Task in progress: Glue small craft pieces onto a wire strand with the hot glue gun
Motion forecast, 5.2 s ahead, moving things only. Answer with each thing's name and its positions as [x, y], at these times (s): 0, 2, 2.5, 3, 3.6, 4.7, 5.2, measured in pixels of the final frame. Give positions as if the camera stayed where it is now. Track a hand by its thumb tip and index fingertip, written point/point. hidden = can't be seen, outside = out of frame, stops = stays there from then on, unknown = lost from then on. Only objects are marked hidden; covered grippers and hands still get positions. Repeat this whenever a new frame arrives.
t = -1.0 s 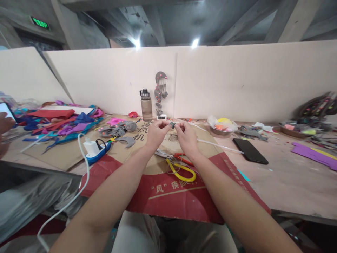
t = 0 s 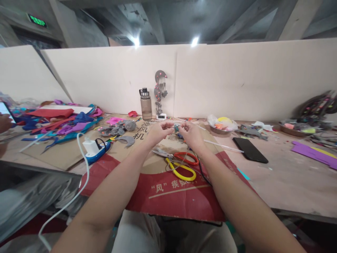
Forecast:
wire strand with small grey craft piece: [176, 128] [156, 116] [157, 117] [159, 118] [159, 118] [157, 117] [162, 117]
blue hot glue gun: hidden [187, 121] [176, 120] [175, 121] [175, 121] hidden [184, 139]
left hand: [175, 130]/[176, 128] [156, 115]/[153, 118] [158, 115]/[154, 118] [161, 117]/[157, 120] [159, 116]/[156, 119] [157, 115]/[154, 118] [162, 119]/[160, 119]
right hand: [179, 128]/[179, 130] [185, 130]/[185, 127] [175, 131]/[174, 127] [174, 130]/[174, 124] [174, 130]/[174, 122] unknown

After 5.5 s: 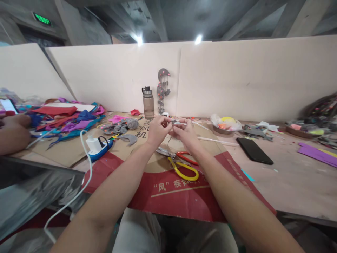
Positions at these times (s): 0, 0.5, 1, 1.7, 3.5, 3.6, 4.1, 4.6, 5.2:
wire strand with small grey craft piece: [173, 122] [176, 124] [176, 125] [179, 127] [159, 116] [159, 116] [158, 116] [161, 117] [161, 117]
blue hot glue gun: [184, 138] [179, 136] [179, 136] [179, 136] [187, 138] [187, 137] [185, 118] [182, 119] [178, 121]
left hand: [171, 124]/[172, 123] [176, 125]/[176, 124] [176, 126]/[175, 127] [179, 132]/[179, 130] [160, 115]/[158, 116] [160, 115]/[158, 116] [160, 116]/[156, 118] [163, 117]/[160, 120] [163, 118]/[161, 120]
right hand: [175, 126]/[181, 122] [180, 125]/[180, 128] [179, 126]/[180, 130] [180, 129]/[181, 130] [186, 139]/[189, 142] [187, 138]/[191, 141] [182, 127]/[180, 124] unknown

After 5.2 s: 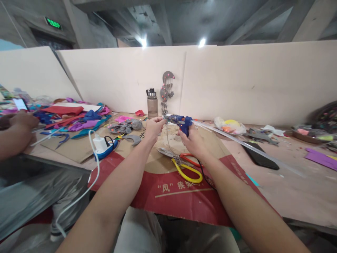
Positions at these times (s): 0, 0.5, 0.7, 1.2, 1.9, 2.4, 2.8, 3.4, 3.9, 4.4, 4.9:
wire strand with small grey craft piece: [166, 119] [166, 118] [166, 119] [164, 118] [174, 123] [178, 125] [180, 128] [182, 128] [182, 129] [179, 128] [179, 128]
left hand: [168, 120]/[165, 122] [167, 119]/[164, 122] [168, 120]/[165, 122] [166, 119]/[162, 120] [174, 125]/[172, 125] [178, 127]/[177, 128] [182, 129]/[180, 131] [185, 130]/[182, 129] [185, 131]/[182, 131] [180, 128]/[178, 129] [178, 128]/[179, 130]
right hand: [180, 131]/[181, 124] [180, 131]/[180, 124] [180, 131]/[180, 124] [180, 131]/[180, 127] [188, 130]/[192, 130] [183, 129]/[183, 129] [184, 126]/[183, 128] [185, 126]/[184, 129] [185, 126]/[184, 130] [182, 127]/[183, 132] [182, 129]/[182, 134]

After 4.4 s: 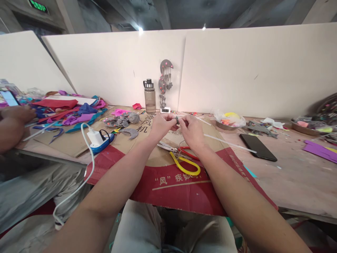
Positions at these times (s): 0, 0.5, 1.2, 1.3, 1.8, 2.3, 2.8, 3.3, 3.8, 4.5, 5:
wire strand with small grey craft piece: [177, 120] [177, 120] [181, 123] [181, 123] [178, 122] [180, 124] [162, 112] [156, 106] [162, 105] stops
blue hot glue gun: hidden hidden [185, 131] [185, 131] hidden hidden hidden [194, 134] [195, 125] [186, 110] [183, 112]
left hand: [178, 121]/[176, 122] [176, 121]/[177, 123] [182, 124]/[181, 122] [182, 124]/[180, 123] [179, 123]/[178, 124] [181, 127]/[180, 127] [163, 110]/[161, 113] [155, 103]/[153, 106] [162, 105]/[160, 108] [163, 107]/[162, 109] [164, 107]/[162, 110]
right hand: [180, 120]/[181, 125] [180, 121]/[180, 127] [184, 123]/[185, 126] [183, 124]/[184, 126] [181, 123]/[181, 125] [182, 126]/[182, 127] [179, 123]/[177, 128] [194, 127]/[200, 133] [192, 128]/[195, 128] [182, 121]/[183, 114] [180, 122]/[181, 116]

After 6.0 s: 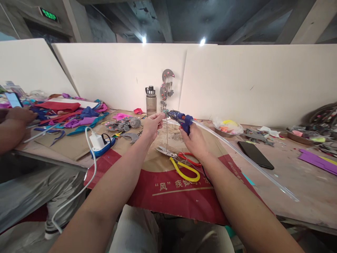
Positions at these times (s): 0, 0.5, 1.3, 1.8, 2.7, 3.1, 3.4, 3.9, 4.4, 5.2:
wire strand with small grey craft piece: [166, 114] [166, 113] [165, 113] [171, 118] [178, 124] [179, 125] [179, 126] [179, 126] [178, 125] [180, 129]
blue hot glue gun: [183, 120] [183, 120] [191, 118] [195, 125] [205, 139] [205, 139] [205, 139] [205, 139] [205, 139] hidden
left hand: [167, 114]/[165, 117] [167, 114]/[165, 118] [166, 113]/[163, 116] [172, 118]/[167, 120] [181, 124]/[176, 125] [180, 125]/[178, 127] [181, 127]/[178, 128] [181, 127]/[177, 128] [180, 125]/[177, 128] [181, 133]/[182, 132]
right hand: [181, 128]/[181, 121] [181, 128]/[181, 121] [186, 126]/[187, 124] unknown

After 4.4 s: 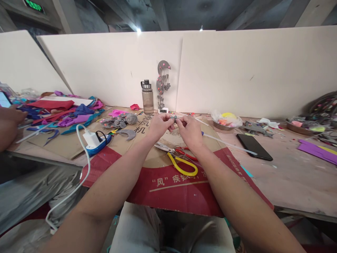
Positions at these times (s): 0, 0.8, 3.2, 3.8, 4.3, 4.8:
wire strand with small grey craft piece: [175, 119] [177, 124] [159, 109] stops
blue hot glue gun: [202, 134] hidden [182, 110] [179, 113] stops
left hand: [177, 119]/[174, 123] [178, 127]/[179, 127] [160, 109]/[158, 111] [164, 110]/[161, 112] stops
right hand: [178, 120]/[179, 126] [180, 125]/[181, 128] [180, 121]/[179, 117] stops

